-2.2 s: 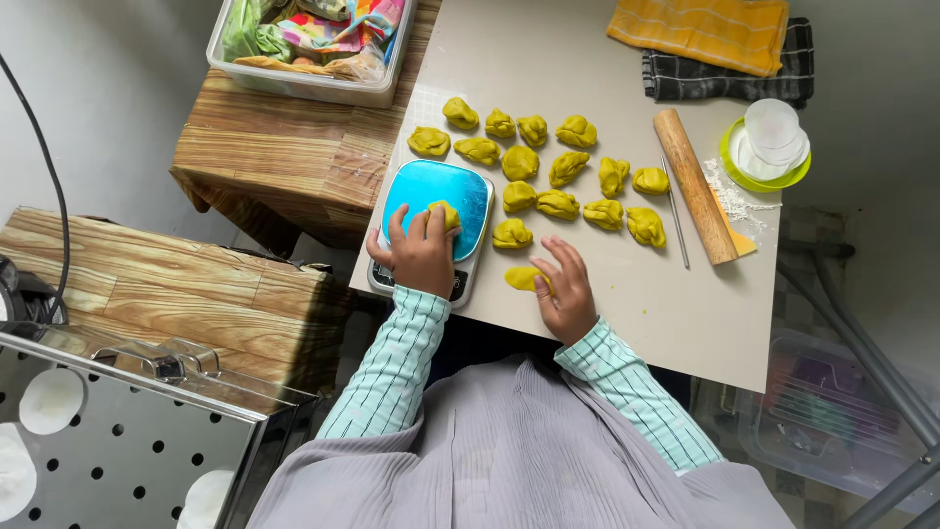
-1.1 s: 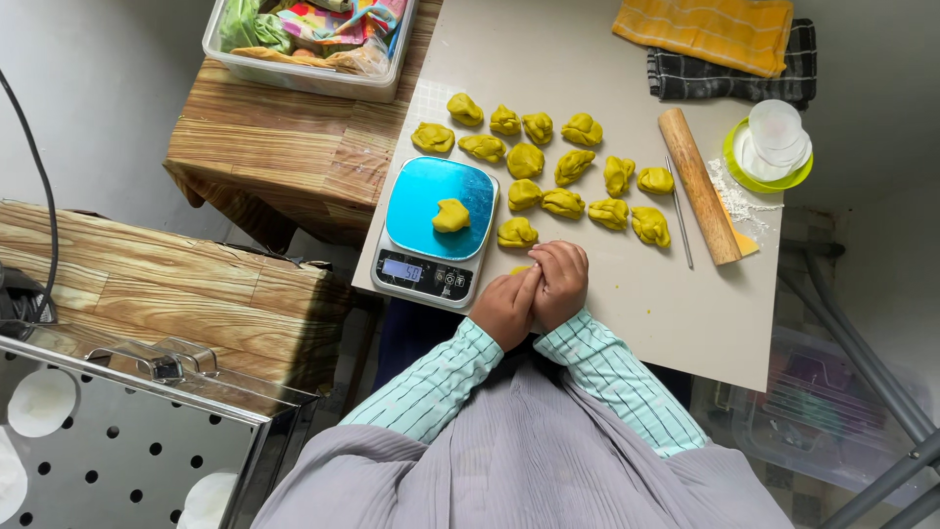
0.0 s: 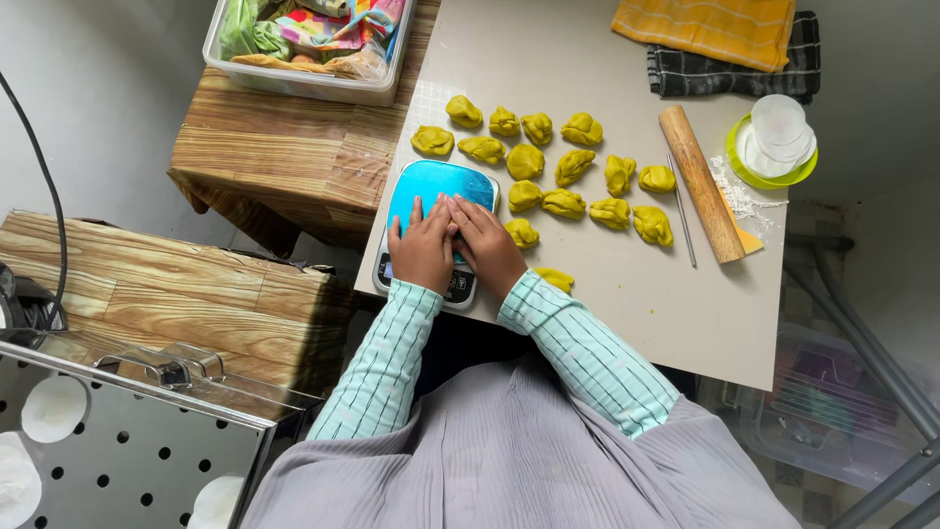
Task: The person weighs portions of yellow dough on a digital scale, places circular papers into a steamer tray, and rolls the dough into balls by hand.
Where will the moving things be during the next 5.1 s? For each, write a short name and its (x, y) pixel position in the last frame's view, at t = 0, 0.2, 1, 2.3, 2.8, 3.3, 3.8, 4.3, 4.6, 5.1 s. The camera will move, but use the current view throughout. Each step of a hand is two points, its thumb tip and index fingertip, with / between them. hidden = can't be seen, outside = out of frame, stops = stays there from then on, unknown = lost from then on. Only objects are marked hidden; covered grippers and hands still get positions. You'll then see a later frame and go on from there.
left hand: (457, 226)/(450, 201) (454, 230)/(450, 203) (462, 231)/(457, 204) (553, 295)/(549, 277) (545, 290)/(542, 266) (547, 293)/(543, 265) (554, 294)/(549, 266) (558, 299)/(560, 269) stops
right hand: (449, 237)/(447, 203) (452, 230)/(449, 208) (474, 241)/(466, 228) (566, 265)/(562, 256) (544, 281)/(545, 279) (546, 281)/(548, 272) (552, 289)/(550, 274) (560, 293)/(563, 280) stops

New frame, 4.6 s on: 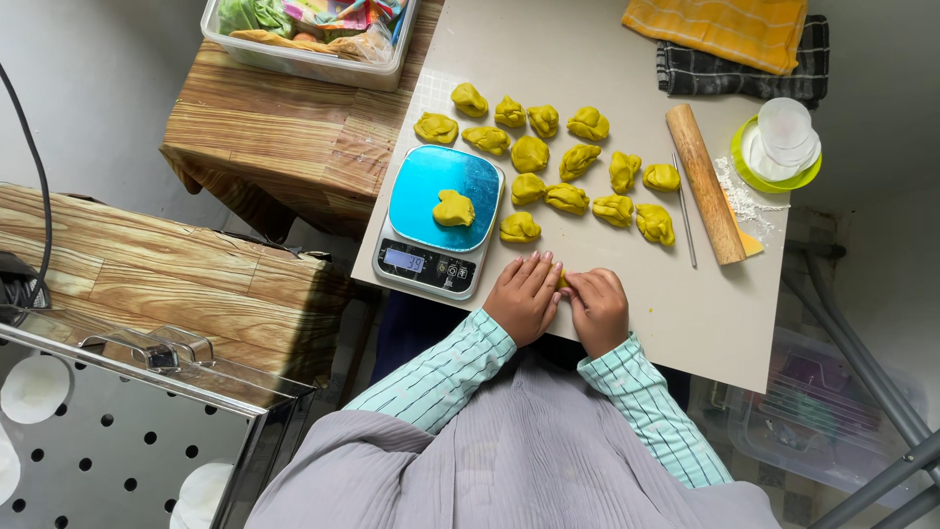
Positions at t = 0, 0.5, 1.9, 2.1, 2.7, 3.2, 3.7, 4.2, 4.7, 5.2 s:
left hand: (559, 294)/(564, 264) (559, 295)/(562, 265) (559, 296)/(561, 265) (559, 296)/(561, 265) (552, 306)/(563, 282) (502, 271)/(515, 252) (465, 236)/(446, 205) (467, 238)/(445, 204) (527, 291)/(533, 256) (522, 296)/(527, 261)
right hand: (563, 285)/(566, 276) (562, 285)/(567, 279) (612, 276)/(608, 267) (601, 275)/(601, 275) (603, 280)/(594, 278) (534, 266)/(532, 265) (474, 209)/(464, 193) (486, 222)/(482, 178) (535, 238)/(528, 226) (535, 237)/(528, 226)

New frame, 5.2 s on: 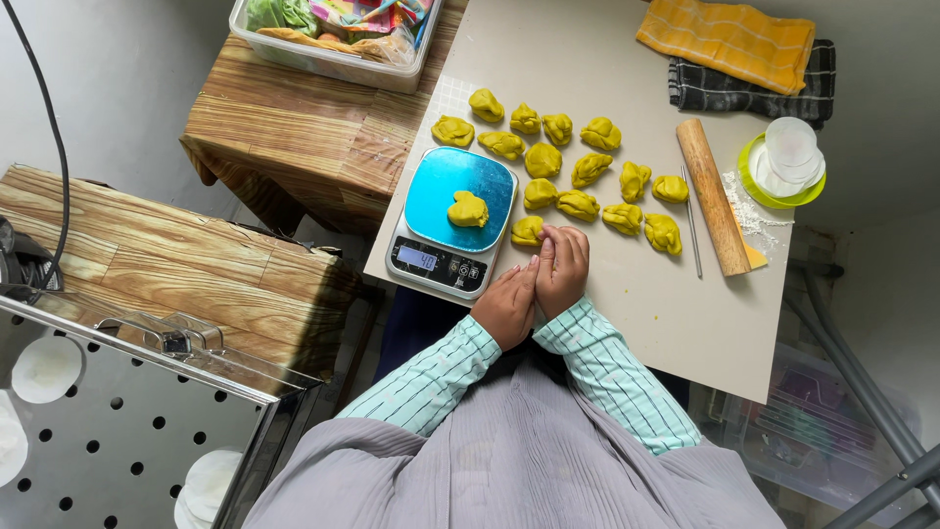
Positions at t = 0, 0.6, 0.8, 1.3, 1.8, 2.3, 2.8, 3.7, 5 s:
yellow dough portion: (467, 210) (467, 210) (466, 208) (467, 211) (593, 213) (577, 237) stops
small yellow dough piece: (569, 275) (569, 275) (569, 275) (569, 275) (569, 275) (599, 282) (590, 280) (583, 291) (607, 295)
left hand: (533, 297)/(540, 262) (455, 220)/(443, 196) (460, 226)/(450, 197) (458, 227)/(457, 202) (510, 256)/(526, 236) (559, 283)/(573, 265) (557, 290)/(553, 265) (544, 288)/(546, 260) (576, 284)/(585, 282)
right hand: (549, 239)/(542, 228) (473, 208)/(470, 177) (466, 223)/(463, 187) (470, 212)/(468, 200) (596, 224)/(610, 199) (573, 250)/(588, 239) (594, 269)/(596, 258) (553, 296)/(560, 278) (574, 302)/(579, 274)

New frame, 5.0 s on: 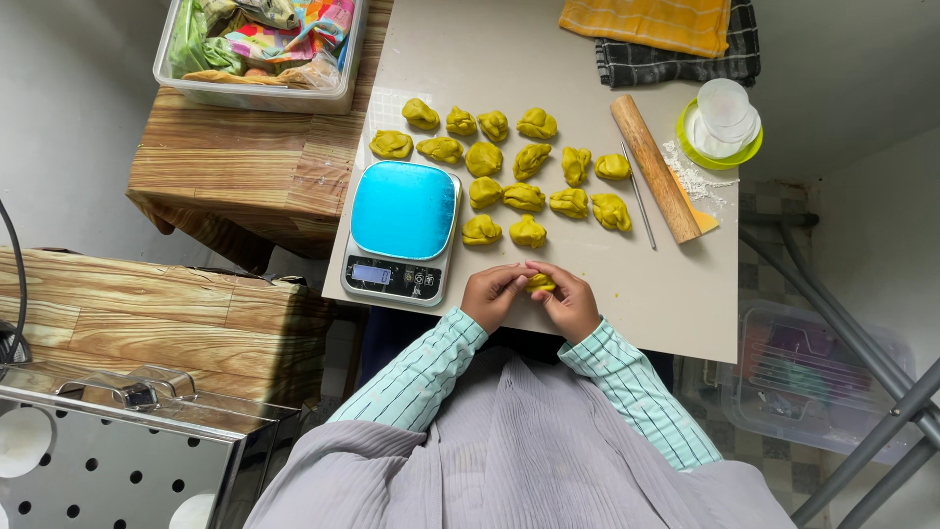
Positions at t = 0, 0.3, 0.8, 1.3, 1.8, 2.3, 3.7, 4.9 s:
small yellow dough piece: (539, 282) (554, 273) (603, 272) (705, 296) hidden hidden (678, 288) (678, 288)
digital scale with blue plate: (401, 232) (401, 232) (401, 232) (401, 232) (401, 232) (401, 232) (393, 230) (295, 186)
left hand: (526, 275)/(534, 272) (545, 305)/(543, 267) (616, 342)/(613, 279) (661, 321)/(680, 299) (679, 328)/(679, 272) (669, 329)/(672, 274) (357, 274)/(337, 258) (258, 225)/(244, 219)
right hand: (526, 293)/(527, 265) (543, 272)/(542, 258) (625, 276)/(592, 257) (712, 288)/(700, 281) (653, 301)/(667, 263) (675, 299)/(665, 263) (431, 317)/(430, 269) (348, 267)/(337, 225)

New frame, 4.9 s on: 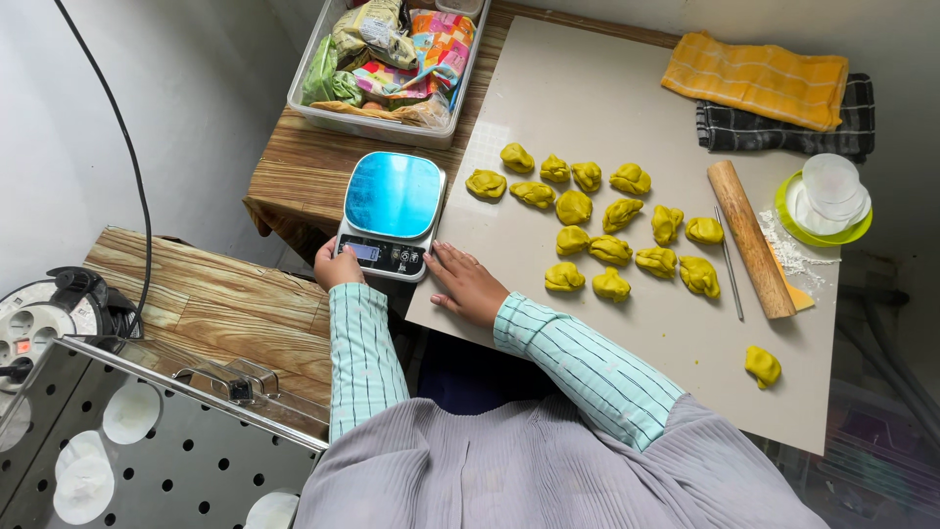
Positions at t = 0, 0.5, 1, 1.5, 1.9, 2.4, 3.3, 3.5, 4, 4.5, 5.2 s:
digital scale with blue plate: (389, 215) (391, 199) (392, 198) (388, 204) (362, 218) stops
stack of white paper circles: (273, 513) (273, 513) (273, 513) (273, 513) (273, 513) (273, 513) (273, 513) (273, 513) (273, 513) (273, 513) (287, 481)
left hand: (349, 245)/(338, 238) (351, 228)/(344, 221) (353, 230)/(344, 228) (356, 246)/(322, 241) (351, 391)/(329, 358) outside outside outside outside outside outside/(212, 517)
right hand: (430, 299)/(425, 257) (426, 276)/(424, 240) (423, 275)/(415, 250) (424, 279)/(417, 252) (411, 294)/(401, 280) (291, 443)/(260, 436) outside outside/(274, 508) (302, 513)/(302, 484) (311, 489)/(312, 461) (264, 493)/(243, 462)

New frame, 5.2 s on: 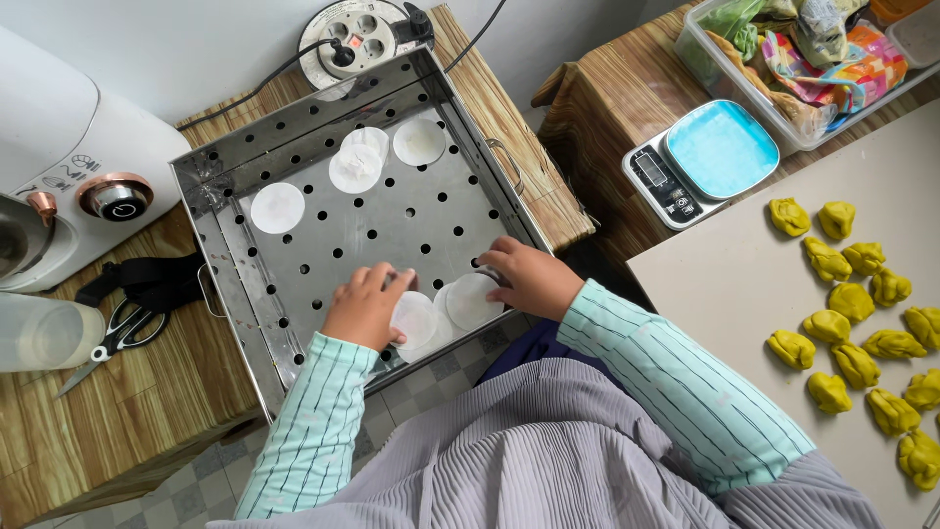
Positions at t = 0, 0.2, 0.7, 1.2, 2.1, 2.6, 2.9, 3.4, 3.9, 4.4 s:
stack of white paper circles: (470, 301) (465, 299) (466, 300) (470, 279) (465, 262) (471, 263) (471, 258) (478, 256) (476, 243) (465, 279)
overlapping white paper circles: (417, 323) (420, 322) (422, 330) (426, 342) (399, 347) (372, 352) (372, 352) (372, 352) (372, 352) (359, 356)
white paper circle: (278, 207) (278, 207) (278, 207) (278, 207) (278, 207) (295, 187) (333, 154) (391, 148) (423, 248) (432, 258)
overlapping white paper circles: (358, 160) (358, 160) (358, 160) (358, 160) (358, 160) (358, 160) (368, 147) (405, 150) (420, 270) (423, 282)
white paper circle: (419, 141) (419, 141) (419, 141) (419, 141) (419, 141) (419, 141) (419, 141) (435, 155) (459, 286) (457, 298)
left hand: (402, 341)/(409, 277) (406, 334)/(413, 285) (410, 340)/(420, 306) (418, 344)/(419, 327) (390, 221)/(378, 209) (349, 192)/(298, 182) (384, 165)/(350, 138) (441, 177)/(426, 151) (452, 312)/(454, 273) (368, 368)/(342, 316)
right hand: (483, 296)/(480, 261) (473, 317)/(457, 270) (477, 316)/(453, 279) (480, 278)/(479, 260) (478, 261)/(484, 247) (484, 259)/(489, 254) (486, 254)/(489, 249) (491, 251)/(493, 250) (500, 236)/(499, 239) (470, 266)/(473, 257)

